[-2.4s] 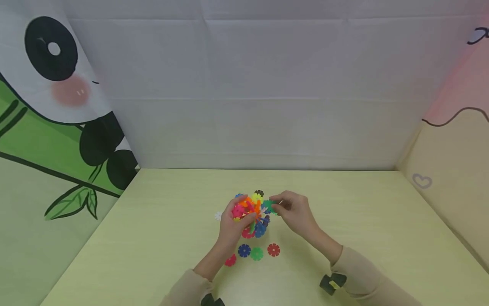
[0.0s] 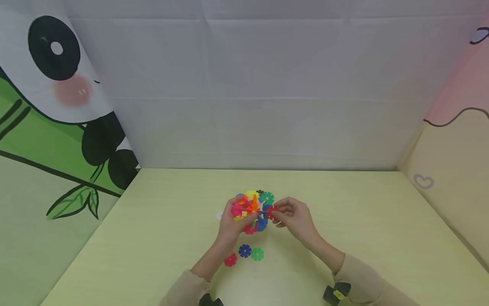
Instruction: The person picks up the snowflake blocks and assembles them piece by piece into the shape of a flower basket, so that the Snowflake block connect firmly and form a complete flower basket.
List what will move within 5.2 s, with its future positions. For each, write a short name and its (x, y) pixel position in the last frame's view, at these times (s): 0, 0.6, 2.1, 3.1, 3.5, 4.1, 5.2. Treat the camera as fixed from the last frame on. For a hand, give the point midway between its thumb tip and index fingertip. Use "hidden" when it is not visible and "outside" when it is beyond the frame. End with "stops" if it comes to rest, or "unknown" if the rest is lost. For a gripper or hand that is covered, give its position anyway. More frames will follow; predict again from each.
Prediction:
multicolored snowflake block assembly: (251, 210) (251, 209) (243, 217) (253, 213) (254, 213) (254, 210) (251, 218)
teal green snowflake block: (267, 199) (269, 199) (248, 199) (256, 194) (258, 193) (256, 189) (250, 202)
red snowflake block: (273, 212) (270, 212) (258, 205) (267, 199) (268, 197) (265, 192) (262, 200)

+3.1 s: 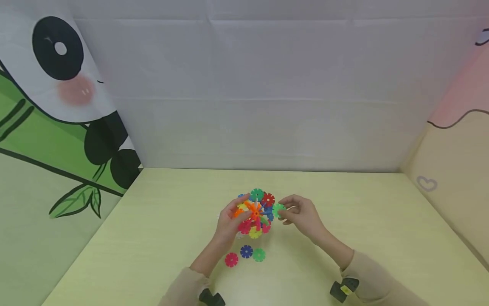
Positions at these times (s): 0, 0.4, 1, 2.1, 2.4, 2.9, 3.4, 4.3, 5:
multicolored snowflake block assembly: (254, 214) (255, 214) (255, 210) (252, 219) (252, 219) (255, 221) (254, 222) (258, 228) (237, 218)
teal green snowflake block: (258, 195) (259, 194) (257, 190) (251, 203) (251, 204) (254, 206) (252, 207) (251, 217) (226, 207)
red snowflake block: (268, 200) (269, 198) (266, 193) (264, 201) (264, 202) (267, 205) (265, 205) (259, 209) (234, 200)
light green snowflake block: (279, 211) (277, 208) (274, 203) (274, 209) (274, 210) (273, 212) (272, 211) (270, 212) (245, 201)
left hand: (244, 202) (245, 202) (246, 202) (248, 209) (249, 209) (251, 210) (249, 210) (253, 215) (229, 203)

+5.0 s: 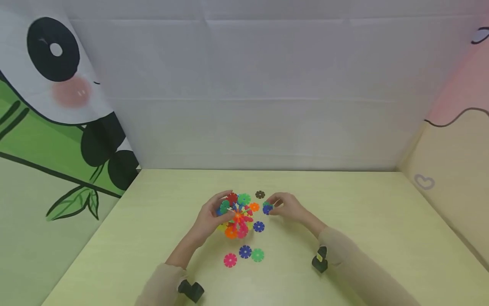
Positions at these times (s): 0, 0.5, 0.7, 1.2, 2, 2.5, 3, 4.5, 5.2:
multicolored snowflake block assembly: (235, 217) (239, 217) (241, 217) (251, 216) (255, 220) (257, 219) (257, 219) (234, 215) (238, 216)
teal green snowflake block: (225, 206) (228, 206) (231, 206) (238, 205) (244, 210) (246, 209) (246, 211) hidden hidden
red snowflake block: (232, 199) (236, 199) (238, 199) (246, 198) (250, 202) (252, 200) (252, 201) (222, 204) (225, 206)
light green snowflake block: (244, 200) (247, 200) (250, 200) (259, 197) (264, 202) (265, 201) (265, 200) (233, 198) (236, 199)
dark blue snowflake block: (267, 209) (268, 209) (271, 208) (275, 206) (276, 209) (276, 208) (275, 207) (244, 197) (248, 200)
left hand: (228, 202) (231, 202) (233, 202) (242, 200) (246, 205) (249, 205) (250, 206) (226, 203) (229, 205)

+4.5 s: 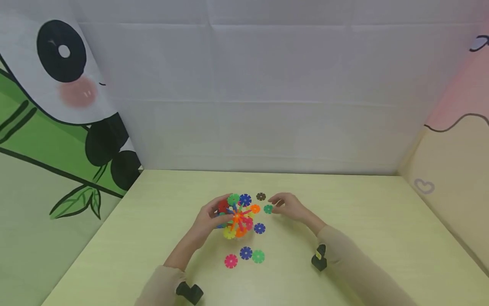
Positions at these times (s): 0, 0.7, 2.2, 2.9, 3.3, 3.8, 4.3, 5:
multicolored snowflake block assembly: (235, 217) (239, 218) (254, 222) (256, 221) (257, 221) (262, 229) (242, 223) (228, 215)
teal green snowflake block: hidden hidden hidden (247, 226) (247, 226) (259, 246) (240, 240) (227, 229)
red snowflake block: (223, 206) (227, 208) (244, 212) (244, 214) (245, 215) hidden hidden hidden
light green snowflake block: (234, 200) (237, 202) (254, 204) (254, 205) (254, 205) (253, 218) (232, 213) (218, 205)
dark blue snowflake block: (245, 200) (249, 202) (265, 204) (265, 202) (266, 202) (263, 211) (240, 205) (225, 198)
teal green snowflake block: (268, 209) (271, 210) (275, 210) (275, 208) (274, 208) (273, 212) (251, 206) (237, 198)
left hand: (227, 205) (230, 207) (247, 210) (250, 212) (251, 212) (252, 216) (232, 211) (219, 203)
right hand: (264, 205) (264, 210) (267, 209) (268, 208) (267, 207) (266, 210) (257, 225) (251, 259)

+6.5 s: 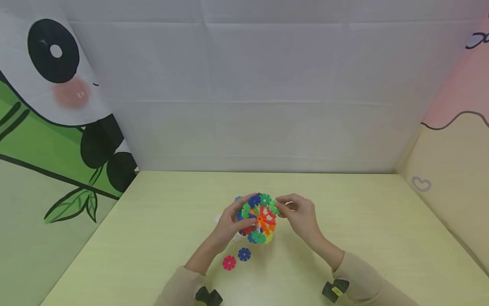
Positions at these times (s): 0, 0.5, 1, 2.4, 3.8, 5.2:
multicolored snowflake block assembly: (258, 218) (259, 217) (258, 218) (235, 220) (256, 224) (249, 222)
teal green snowflake block: (259, 237) (264, 235) (261, 238) (248, 235) (269, 240) (266, 232)
red snowflake block: (247, 230) (252, 232) (251, 234) (234, 238) (254, 243) (255, 242)
light green snowflake block: (246, 211) (248, 211) (248, 214) (225, 229) (243, 232) (245, 239)
dark blue snowflake block: (254, 201) (254, 200) (255, 202) (224, 212) (241, 215) (238, 221)
teal green snowflake block: (265, 200) (265, 196) (266, 199) (231, 204) (249, 206) (241, 209)
light green snowflake block: (275, 207) (278, 204) (274, 207) (244, 203) (263, 206) (253, 204)
dark blue snowflake block: (259, 228) (259, 228) (259, 228) (259, 228) (276, 212) (263, 209)
left hand: (250, 205) (251, 207) (252, 209) (226, 206) (243, 209) (241, 213)
right hand: (269, 203) (272, 201) (268, 205) (254, 218) (267, 211) (261, 209)

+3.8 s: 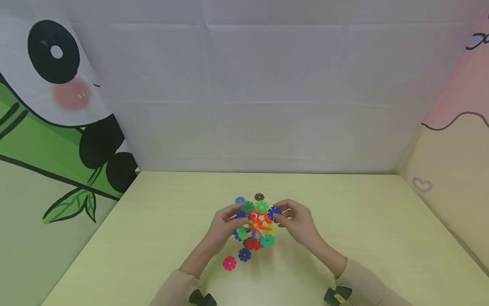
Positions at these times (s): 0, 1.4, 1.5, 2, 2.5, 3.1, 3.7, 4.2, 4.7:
multicolored snowflake block assembly: (254, 225) (248, 224) (241, 222) (211, 211) (218, 213) (244, 218) (249, 218) (252, 217) (252, 214)
teal green snowflake block: (267, 241) (264, 233) (257, 231) (228, 217) (234, 220) (260, 228) (265, 227) (269, 224) (269, 217)
red snowflake block: (253, 244) (253, 243) (247, 241) (217, 227) (223, 230) (250, 237) (256, 236) (262, 235) (261, 227)
light green snowflake block: (241, 233) (243, 241) (237, 238) (206, 224) (212, 227) (238, 235) (243, 234) (250, 236) (249, 227)
dark blue snowflake block: (240, 216) (236, 222) (230, 220) (197, 211) (203, 212) (229, 218) (234, 217) (239, 222) (236, 214)
teal green snowflake block: (248, 207) (239, 210) (233, 208) (200, 199) (205, 201) (232, 206) (236, 206) (239, 209) (235, 203)
light green snowflake block: (261, 207) (251, 205) (243, 203) (211, 192) (217, 194) (243, 199) (247, 199) (249, 200) (245, 195)
dark blue snowflake block: (274, 213) (262, 210) (255, 207) (222, 196) (229, 198) (255, 204) (259, 202) (260, 201) (258, 196)
dark blue snowflake block: (244, 255) (244, 255) (244, 255) (244, 255) (249, 256) (269, 214) (267, 212) (266, 208) (266, 203)
left hand: (241, 210) (240, 214) (233, 212) (200, 202) (207, 204) (232, 209) (238, 208) (239, 208) (237, 204)
right hand: (266, 212) (260, 210) (259, 210) (234, 253) (242, 255) (262, 212) stops

